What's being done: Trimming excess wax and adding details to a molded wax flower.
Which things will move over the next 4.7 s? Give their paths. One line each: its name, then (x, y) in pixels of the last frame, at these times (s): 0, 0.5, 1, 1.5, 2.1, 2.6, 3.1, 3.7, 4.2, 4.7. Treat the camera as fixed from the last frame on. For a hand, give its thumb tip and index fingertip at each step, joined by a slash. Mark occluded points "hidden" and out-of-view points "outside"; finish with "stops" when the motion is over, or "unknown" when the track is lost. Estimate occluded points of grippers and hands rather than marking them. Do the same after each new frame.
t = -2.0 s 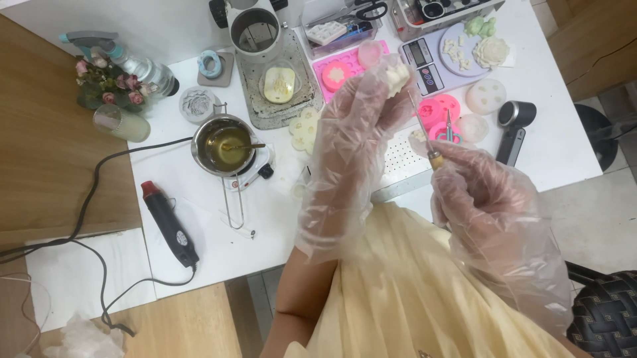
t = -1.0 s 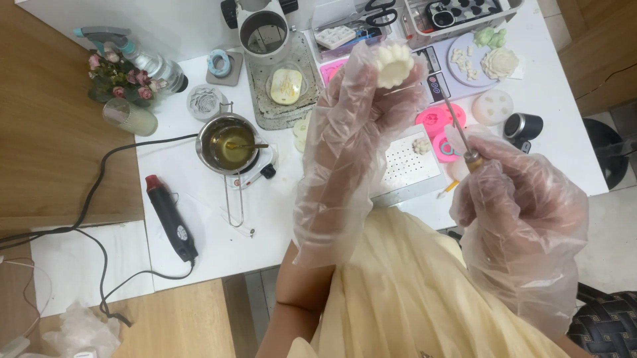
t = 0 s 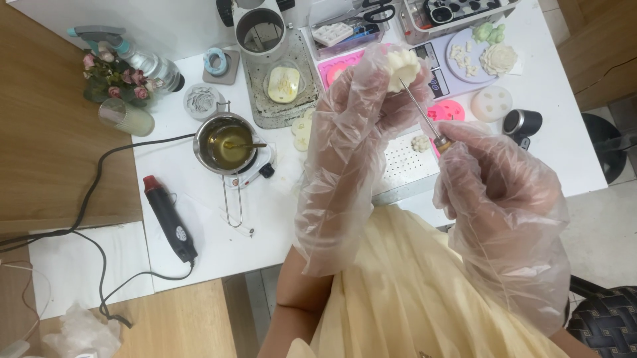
small white wax flower: (401, 70) (403, 71) (435, 86) (464, 145) (425, 131) (404, 124) (402, 124) (403, 127) stops
wooden-handled awl: (441, 142) (444, 142) (460, 157) hidden hidden hidden hidden hidden hidden hidden
left hand: (371, 65)/(404, 65) (380, 71)/(400, 64) (428, 117)/(416, 76) (448, 191)/(456, 133) (430, 146)/(432, 107) (409, 137)/(405, 107) (410, 135)/(405, 107) (413, 135)/(408, 107) stops
right hand: (450, 157)/(443, 132) (449, 157)/(445, 131) (466, 168)/(463, 150) (455, 181)/(446, 169) (423, 162)/(410, 142) (400, 147)/(398, 140) (401, 148)/(397, 139) (402, 146)/(398, 133) (404, 141)/(404, 128) (410, 144)/(408, 123)

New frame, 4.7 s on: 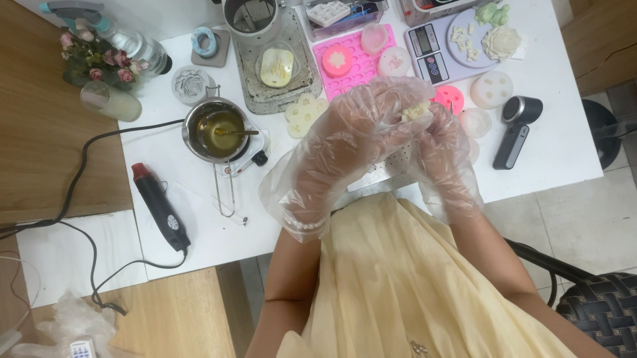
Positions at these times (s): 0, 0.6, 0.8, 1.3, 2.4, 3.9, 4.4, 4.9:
small white wax flower: (416, 110) (419, 111) (419, 111) (420, 111) (419, 102) (335, 142) (354, 136) (355, 129)
wooden-handled awl: hidden hidden hidden hidden hidden (381, 139) (391, 161) (391, 161)
left hand: (425, 122)/(417, 93) (427, 121)/(424, 89) (427, 121)/(424, 89) (426, 121)/(428, 91) (427, 113)/(425, 81) (344, 152)/(329, 131) (370, 139)/(354, 117) (367, 137)/(347, 120)
right hand: (414, 128)/(413, 105) (418, 128)/(418, 105) (420, 129)/(418, 105) (419, 127)/(417, 106) (412, 125)/(416, 102) (382, 140)/(395, 147) (454, 81)/(452, 91) (447, 50)/(444, 45)

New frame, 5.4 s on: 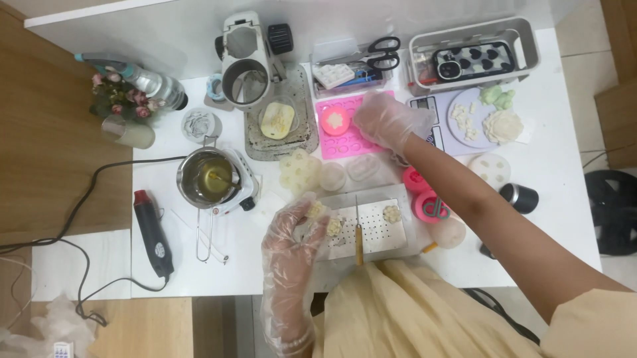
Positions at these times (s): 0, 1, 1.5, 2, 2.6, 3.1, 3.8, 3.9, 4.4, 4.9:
small white wax flower: (316, 212) (312, 175) (284, 223) (285, 221) (313, 214) (326, 200) (326, 210) (324, 215) (327, 216) (328, 220)
left hand: (325, 220)/(308, 200) (305, 189)/(314, 164) (257, 222)/(292, 207) (259, 226)/(295, 202) (297, 220)/(315, 200) (312, 201)/(327, 191) (315, 217)/(328, 198) (311, 220)/(327, 202) (314, 222)/(327, 206) (314, 226)/(333, 206)
right hand: (361, 121)/(364, 116) (372, 193)/(369, 184) (377, 244)/(354, 237) (345, 270)/(343, 269) (315, 253)/(320, 239) (323, 252)/(325, 236) (326, 250)/(327, 236) (326, 250)/(327, 237) (329, 250)/(332, 241) (333, 252)/(336, 243)

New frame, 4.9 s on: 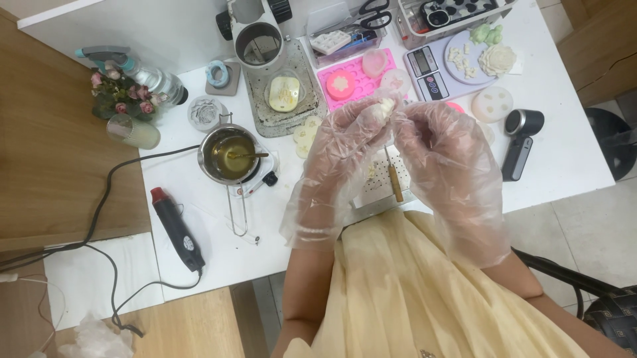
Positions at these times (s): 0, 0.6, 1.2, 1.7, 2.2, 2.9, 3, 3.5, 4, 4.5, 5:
small white wax flower: (383, 109) (389, 113) (394, 116) (384, 110) (379, 134) hidden hidden hidden (356, 113) (365, 109) (369, 110)
left hand: (372, 114)/(384, 99) (378, 118)/(389, 103) (389, 130)/(391, 107) (372, 116)/(382, 96) (373, 140)/(379, 116) (400, 149)/(405, 136) (401, 147)/(402, 136) (359, 114)/(377, 123) (332, 109)/(370, 89) (340, 96)/(381, 81) (346, 96)/(384, 79)
right hand: (401, 126)/(399, 121) (402, 131)/(402, 125) (406, 130)/(409, 128) (410, 134)/(408, 129) (434, 123)/(434, 131) (413, 142)/(410, 144) (413, 142)/(410, 139) (451, 128)/(448, 124) (397, 132)/(398, 130) (378, 130)/(377, 128) (381, 127)/(379, 125)

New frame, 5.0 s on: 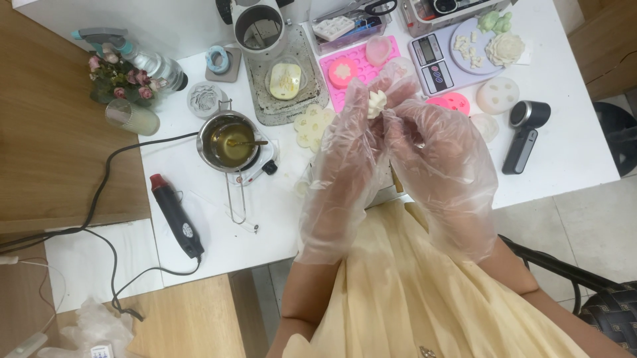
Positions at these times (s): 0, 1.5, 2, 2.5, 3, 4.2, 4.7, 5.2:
small white wax flower: (376, 103) (389, 106) (391, 108) (327, 113) (328, 124) (361, 94) (368, 95) (376, 113)
wooden-handled awl: (396, 179) (396, 179) (396, 179) (396, 179) (396, 179) (394, 148) (398, 149) (400, 157)
left hand: (353, 89)/(393, 71) (369, 99)/(400, 87) (369, 100)/(404, 92) (305, 111)/(334, 95) (306, 117)/(336, 106) (336, 83)/(378, 72) (344, 85)/(385, 74) (359, 100)/(389, 96)
right hand: (388, 122)/(386, 120) (395, 125)/(395, 125) (395, 127)/(394, 132) (433, 137)/(440, 133) (403, 154)/(410, 147) (407, 187)/(409, 170) (407, 181)/(409, 169) (414, 185)/(409, 178)

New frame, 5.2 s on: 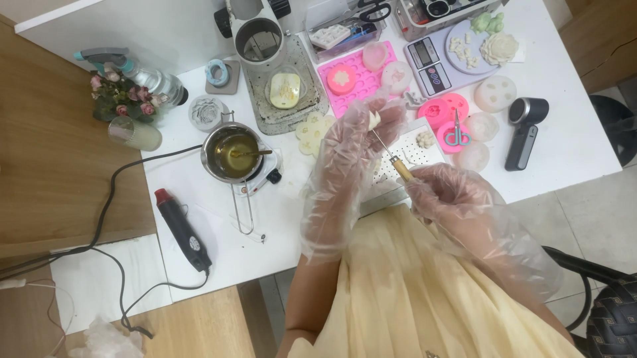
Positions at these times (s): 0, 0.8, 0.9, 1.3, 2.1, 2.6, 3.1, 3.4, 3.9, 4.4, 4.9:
small white wax flower: (372, 120) (445, 193) (444, 193) (430, 177) (339, 117) (351, 152) (351, 149) (352, 131) (369, 125) (373, 128) (375, 131)
wooden-handled awl: (398, 164) hidden hidden hidden (405, 170) (383, 159) (387, 166) (387, 166) hidden hidden hidden
left hand: (355, 109)/(384, 103) (462, 227)/(485, 168) (461, 228)/(478, 169) (451, 205)/(457, 152) (331, 117)/(341, 98) (342, 147)/(356, 145) (336, 143)/(357, 141) (334, 130)/(361, 116) (347, 116)/(382, 111) (353, 116)/(384, 114) (356, 119)/(385, 117)
right hand: (413, 189)/(408, 182) (416, 208)/(415, 175) (420, 207)/(422, 169) (433, 193)/(425, 179) (404, 187)/(409, 184) (390, 188)/(387, 174) (397, 164)/(408, 163) (404, 149)/(408, 160) (380, 145)/(372, 152) (381, 141)/(373, 151) (381, 144)/(375, 159)

